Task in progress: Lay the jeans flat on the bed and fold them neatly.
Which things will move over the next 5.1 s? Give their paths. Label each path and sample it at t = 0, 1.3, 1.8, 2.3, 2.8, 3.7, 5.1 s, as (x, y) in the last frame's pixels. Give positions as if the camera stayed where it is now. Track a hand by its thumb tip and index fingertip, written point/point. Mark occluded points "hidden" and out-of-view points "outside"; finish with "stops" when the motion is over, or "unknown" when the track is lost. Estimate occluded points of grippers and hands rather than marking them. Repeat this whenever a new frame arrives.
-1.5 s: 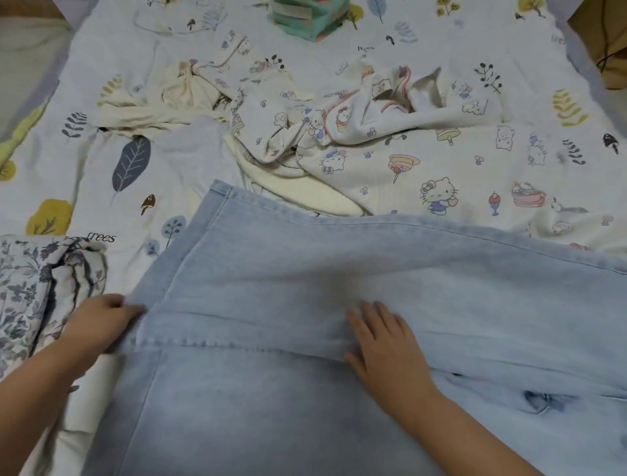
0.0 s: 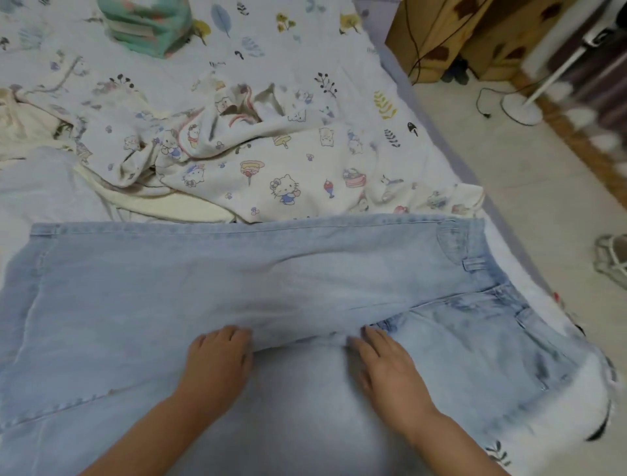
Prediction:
light blue jeans: (284, 329) (393, 296) (375, 271) (367, 263) (367, 267) (377, 288) (341, 306)
left hand: (249, 357)/(244, 354) (422, 330)/(432, 335) (371, 211)/(366, 219) (359, 203)/(353, 208) (383, 213)/(373, 222) (417, 283)/(418, 268) (255, 315)/(251, 310)
right hand: (361, 369)/(348, 330) (522, 304)/(522, 304) (491, 222)/(501, 213) (485, 236)/(490, 244) (481, 240)/(484, 253) (437, 296)/(437, 265) (285, 362)/(276, 325)

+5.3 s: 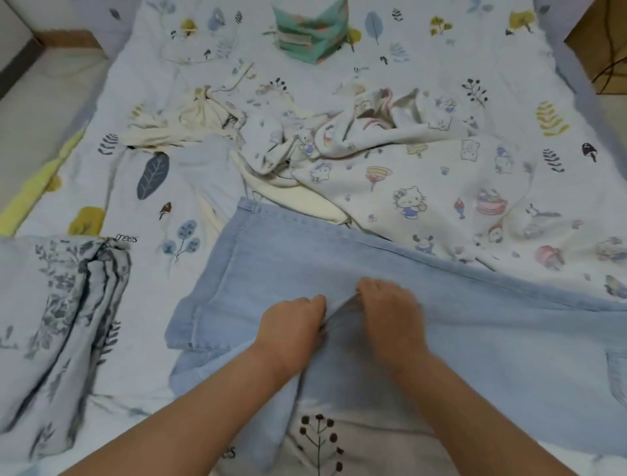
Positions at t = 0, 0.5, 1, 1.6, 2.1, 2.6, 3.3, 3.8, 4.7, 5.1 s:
light blue jeans: (411, 329) (387, 306) (369, 301) (341, 284) (335, 294) (311, 307) (318, 325) (296, 326) (339, 343) (332, 334)
left hand: (319, 323)/(314, 311) (233, 205)/(238, 200) (239, 238)/(222, 231) (240, 210)/(231, 212) (220, 294)/(219, 294) (185, 325)/(180, 317) (209, 371)/(214, 352) (189, 307)/(202, 320) (172, 360)/(176, 363) (156, 354)/(139, 378)
right hand: (378, 316)/(368, 308) (381, 239)/(382, 244) (362, 274)/(359, 256) (336, 217)/(333, 209) (304, 219)/(308, 213) (288, 223)/(293, 225) (280, 236)/(291, 234) (181, 386)/(199, 306) (307, 245)/(316, 249) (285, 255)/(283, 244)

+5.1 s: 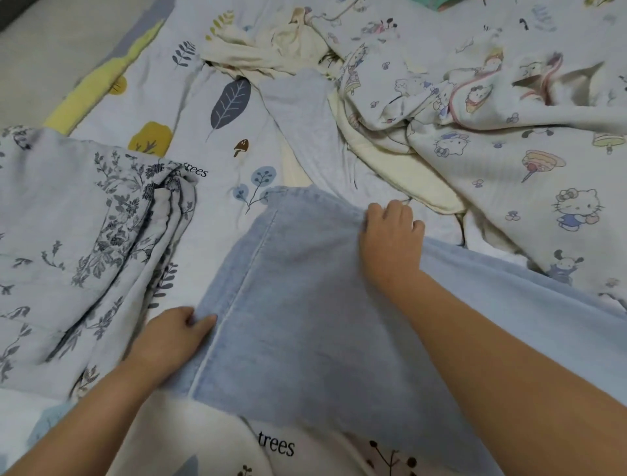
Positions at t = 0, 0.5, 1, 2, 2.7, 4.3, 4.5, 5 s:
light blue jeans: (431, 343) (505, 362) outside (624, 419) outside (592, 420) (576, 426) (581, 428)
left hand: (213, 312)/(193, 335) (285, 350)/(314, 317) (507, 445)/(538, 338) (450, 339)/(435, 325) (448, 342)/(454, 368) (437, 286)/(407, 277) (423, 326)/(399, 299) (508, 415)/(465, 366)
right hand: (379, 234)/(378, 221) (328, 245)/(332, 235) (498, 287)/(475, 251) outside (452, 459)/(460, 403) (508, 458)/(492, 434) (604, 416)/outside (566, 423)/(603, 387)

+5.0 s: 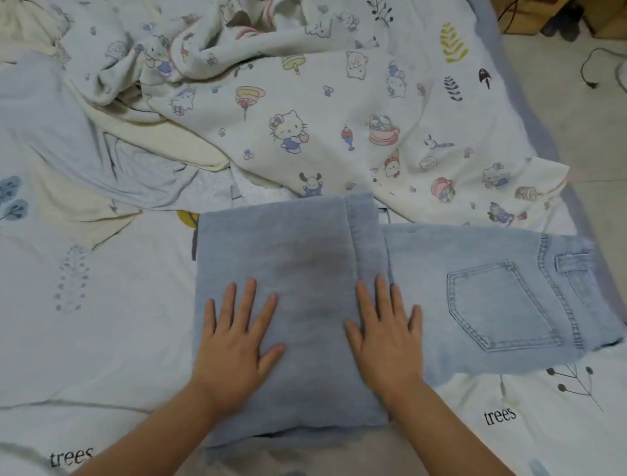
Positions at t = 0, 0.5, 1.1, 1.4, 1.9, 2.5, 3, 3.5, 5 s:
light blue jeans: (353, 314) (355, 312) (400, 329) (346, 329) (308, 321) (315, 322) (324, 317) (331, 308) (316, 327)
left hand: (286, 330)/(269, 302) (330, 324)/(299, 324) (306, 282)/(305, 262) (247, 200)/(319, 238) (253, 285)/(240, 259) (362, 230)/(349, 217) (367, 207)/(348, 214) (358, 257)/(341, 221) (230, 304)/(211, 299)
right hand: (346, 315)/(364, 275) (548, 342)/(587, 370) (512, 296)/(584, 279) (337, 341)/(343, 309) (407, 371)/(385, 342) (429, 393)/(419, 357) (424, 415)/(433, 371) (425, 371)/(428, 333) (379, 305)/(392, 296)

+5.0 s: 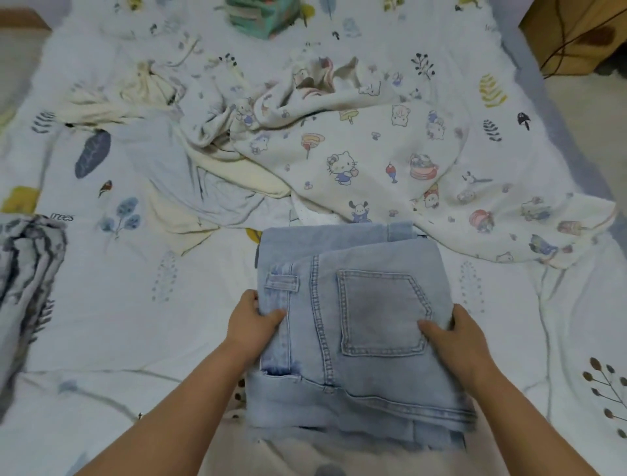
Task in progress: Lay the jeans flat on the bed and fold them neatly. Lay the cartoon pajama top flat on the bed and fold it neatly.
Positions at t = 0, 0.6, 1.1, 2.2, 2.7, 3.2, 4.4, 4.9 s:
light blue jeans: (358, 334) (297, 306) (88, 302) (26, 316) (34, 316) (19, 299) stops
left hand: (285, 307)/(269, 302) (145, 316)/(122, 303) outside outside outside outside (246, 157)/(247, 156) (294, 96)/(266, 68)
right hand: (416, 321)/(429, 315) (352, 262)/(366, 249) outside outside outside outside (380, 146)/(371, 143) (351, 117)/(361, 63)

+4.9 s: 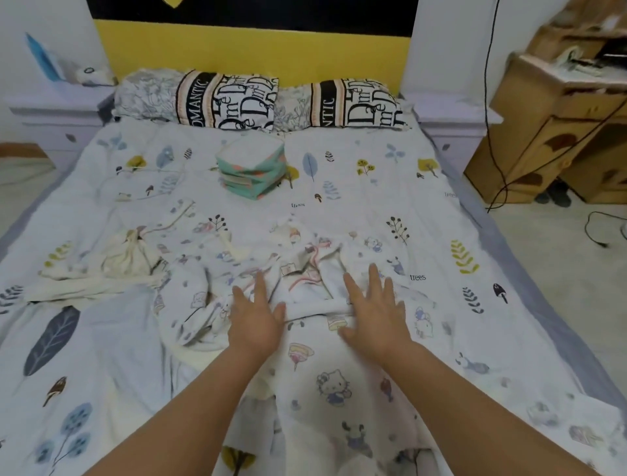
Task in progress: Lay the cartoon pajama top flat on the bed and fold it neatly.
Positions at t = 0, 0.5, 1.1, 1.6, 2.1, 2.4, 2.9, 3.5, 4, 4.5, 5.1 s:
cartoon pajama top with pink trim: (318, 339) (318, 343) hidden hidden hidden hidden hidden hidden outside (264, 468) (279, 458)
left hand: (281, 300)/(254, 270) (234, 278)/(249, 273) unknown
right hand: (338, 322)/(345, 271) (309, 394)/(310, 367) unknown

